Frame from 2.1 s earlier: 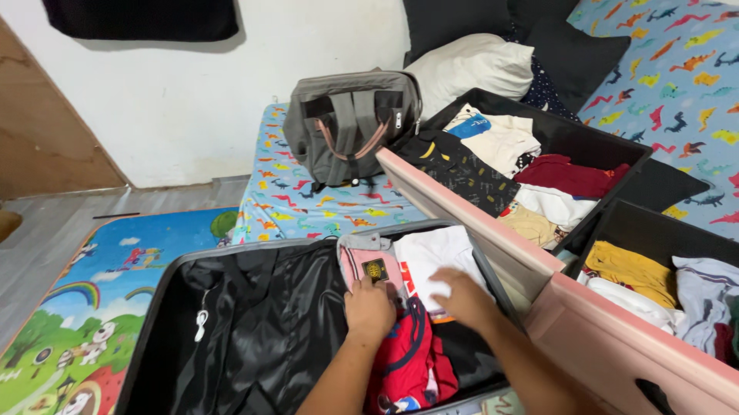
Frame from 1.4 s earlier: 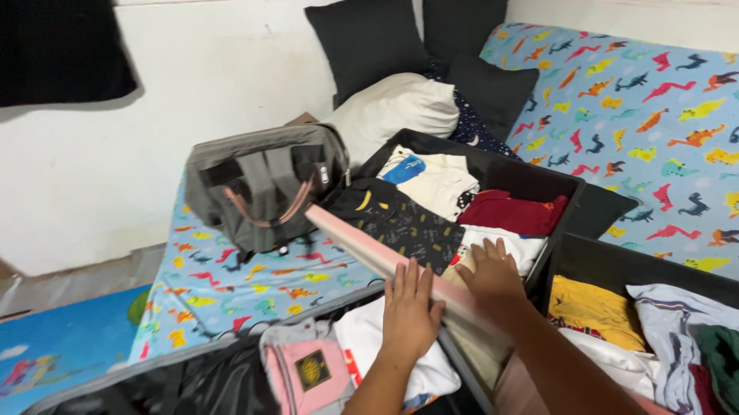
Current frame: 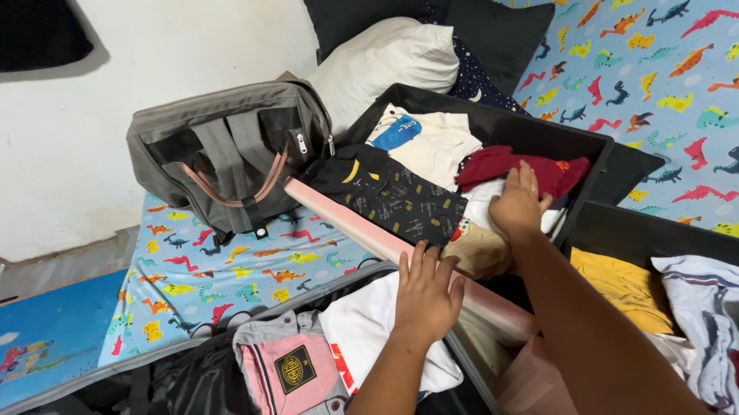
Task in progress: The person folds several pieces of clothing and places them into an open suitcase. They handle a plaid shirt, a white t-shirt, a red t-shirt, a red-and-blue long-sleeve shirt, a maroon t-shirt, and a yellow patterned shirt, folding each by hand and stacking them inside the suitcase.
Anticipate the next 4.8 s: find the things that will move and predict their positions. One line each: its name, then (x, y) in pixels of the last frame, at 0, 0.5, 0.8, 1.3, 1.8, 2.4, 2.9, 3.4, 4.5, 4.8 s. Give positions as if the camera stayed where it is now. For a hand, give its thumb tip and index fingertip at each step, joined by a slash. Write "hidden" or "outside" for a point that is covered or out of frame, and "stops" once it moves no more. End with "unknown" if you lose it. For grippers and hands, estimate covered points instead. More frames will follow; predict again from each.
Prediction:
maroon t-shirt: (522, 172) (379, 254) outside outside outside outside outside outside outside outside
left hand: (460, 280)/(454, 257) (407, 320)/(384, 281) (255, 413)/(243, 369) outside outside outside outside outside outside outside
right hand: (499, 198)/(515, 168) (406, 259)/(408, 227) (335, 368)/(313, 360) outside outside outside outside outside outside outside

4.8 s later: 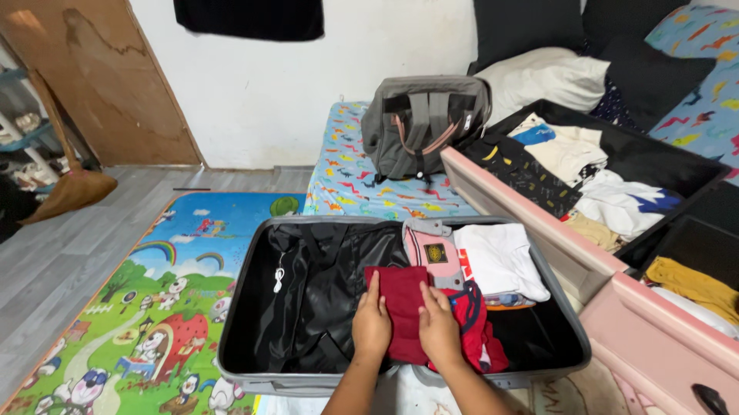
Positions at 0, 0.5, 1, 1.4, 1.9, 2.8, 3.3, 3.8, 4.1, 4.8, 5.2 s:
maroon t-shirt: (401, 311) (399, 311) (396, 310) (396, 311) (398, 316) (396, 311) (415, 297) (453, 304) (455, 317) (455, 318) (449, 315)
left hand: (383, 298)/(375, 271) (381, 298)/(358, 276) (391, 337)/(396, 327) (391, 335)/(376, 317) (387, 290)/(387, 260) (390, 299)/(357, 283) (389, 271)/(400, 268) (442, 275)/(440, 270) (439, 307)/(430, 280) (449, 328)/(429, 291) (444, 303)/(433, 276)
right hand: (422, 309)/(421, 285) (421, 302)/(423, 280) (376, 303)/(375, 271) (369, 317)/(374, 274) (400, 286)/(400, 273) (405, 290)/(422, 276) (436, 278)/(423, 276) (441, 296)/(443, 289) (456, 290)/(460, 276) (447, 316)/(457, 279) (443, 307)/(440, 280)

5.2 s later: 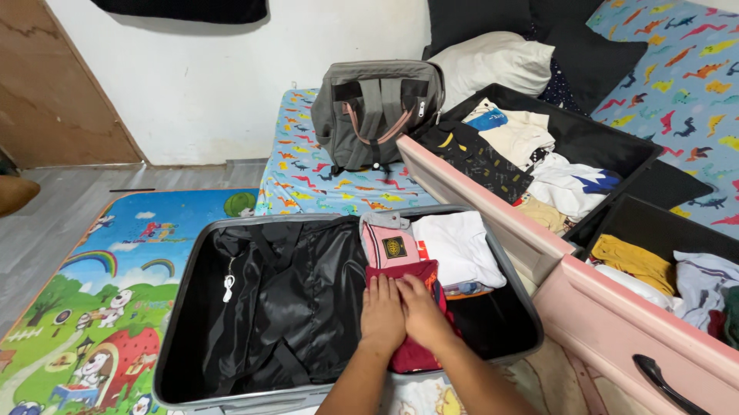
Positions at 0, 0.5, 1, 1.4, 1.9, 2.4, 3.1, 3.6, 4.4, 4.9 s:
maroon t-shirt: (408, 315) (404, 308) (415, 315) (413, 314) (415, 314) (423, 299) (419, 297) (435, 287) (418, 369) (418, 369)
pale yellow patterned shirt: (544, 214) (544, 214) (544, 214) (544, 214) (544, 214) (544, 214) (544, 214) (544, 214) (544, 214) (525, 211)
left hand: (403, 302)/(390, 275) (397, 320)/(390, 280) (395, 364)/(394, 282) (392, 372)/(398, 284) (392, 359)/(398, 287) (400, 278)/(393, 266) (403, 285)/(391, 273) (418, 271)/(406, 251) (461, 256)/(439, 227) (462, 256)/(439, 227)
right hand: (401, 307)/(398, 279) (394, 320)/(401, 280) (433, 362)/(410, 284) (428, 370)/(406, 288) (427, 366)/(408, 290) (403, 291)/(400, 270) (400, 294)/(399, 271) (428, 269)/(435, 249) (492, 193)/(506, 184) (521, 210)/(535, 212)

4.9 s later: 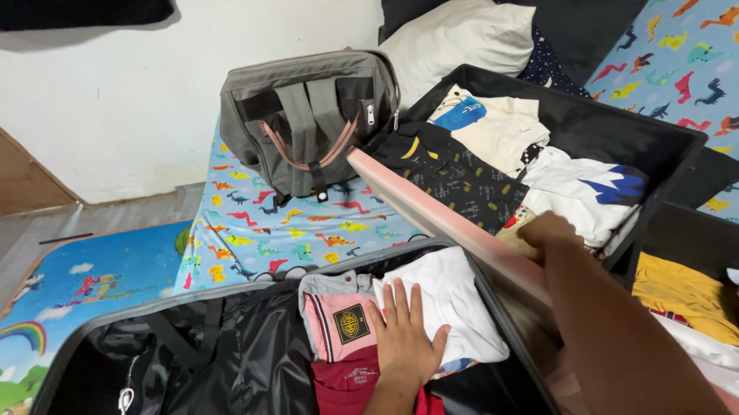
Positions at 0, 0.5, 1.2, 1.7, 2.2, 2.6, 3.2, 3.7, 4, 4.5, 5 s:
pale yellow patterned shirt: (522, 235) (525, 210) outside outside outside outside outside outside outside outside outside
left hand: (446, 327)/(411, 286) (438, 344)/(415, 297) (339, 351)/(406, 358) outside/(208, 388) outside/(176, 405) outside outside outside outside outside outside
right hand: (517, 233)/(534, 232) (562, 182)/(553, 177) (565, 313)/(482, 249) outside/(422, 386) (428, 376)/(387, 362) outside outside outside (425, 390)/(425, 384) (368, 409)/(366, 401) outside

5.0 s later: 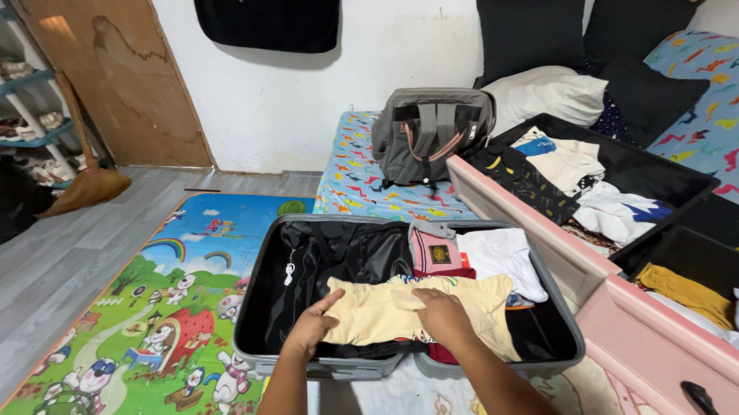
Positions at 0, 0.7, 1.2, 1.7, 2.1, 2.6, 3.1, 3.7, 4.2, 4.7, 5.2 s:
pale yellow patterned shirt: (416, 311) (406, 302) (409, 305) (439, 302) (438, 301) (437, 306) (410, 289) (435, 292) (432, 302) stops
left hand: (337, 324)/(343, 294) (322, 298)/(327, 268) (329, 288)/(336, 262) (438, 278)/(439, 260) (380, 274)/(375, 282) (399, 292)/(396, 289) (398, 256)/(387, 247) (422, 280)/(404, 260) (411, 291)/(399, 263) (417, 302)/(411, 273) (415, 315)/(385, 285)
right hand: (417, 312)/(414, 289) (362, 282)/(369, 265) (397, 287)/(391, 281) (435, 276)/(427, 267) (425, 280)/(430, 257) (428, 291)/(433, 275) (410, 267)/(401, 256) (444, 288)/(438, 280) (449, 309)/(441, 296) (450, 313)/(474, 278) (420, 308)/(422, 285)

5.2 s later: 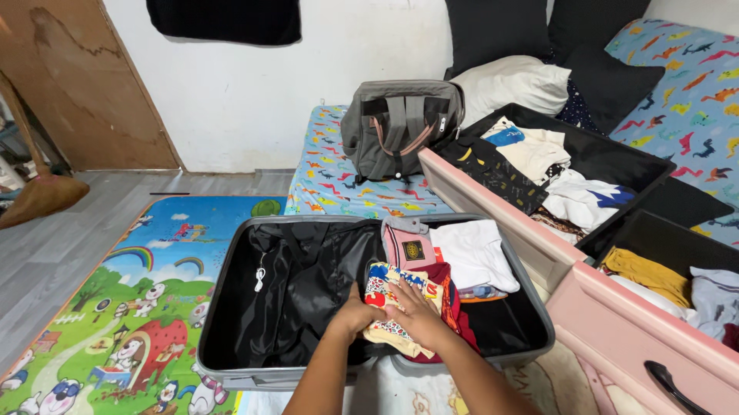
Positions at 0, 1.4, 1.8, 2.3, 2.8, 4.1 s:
pale yellow patterned shirt: (402, 305) (424, 298) (428, 298) (431, 313) (430, 307) (448, 322)
left hand: (385, 317)/(355, 288) (407, 304)/(400, 299) (386, 292)/(388, 295) (396, 295)/(393, 303) (395, 286)/(393, 273) (413, 304)/(423, 295)
right hand: (390, 310)/(393, 286) (456, 301)/(455, 307) (460, 289)/(454, 290) (459, 307)/(466, 310) (462, 291)/(458, 279) (450, 320)/(435, 277)

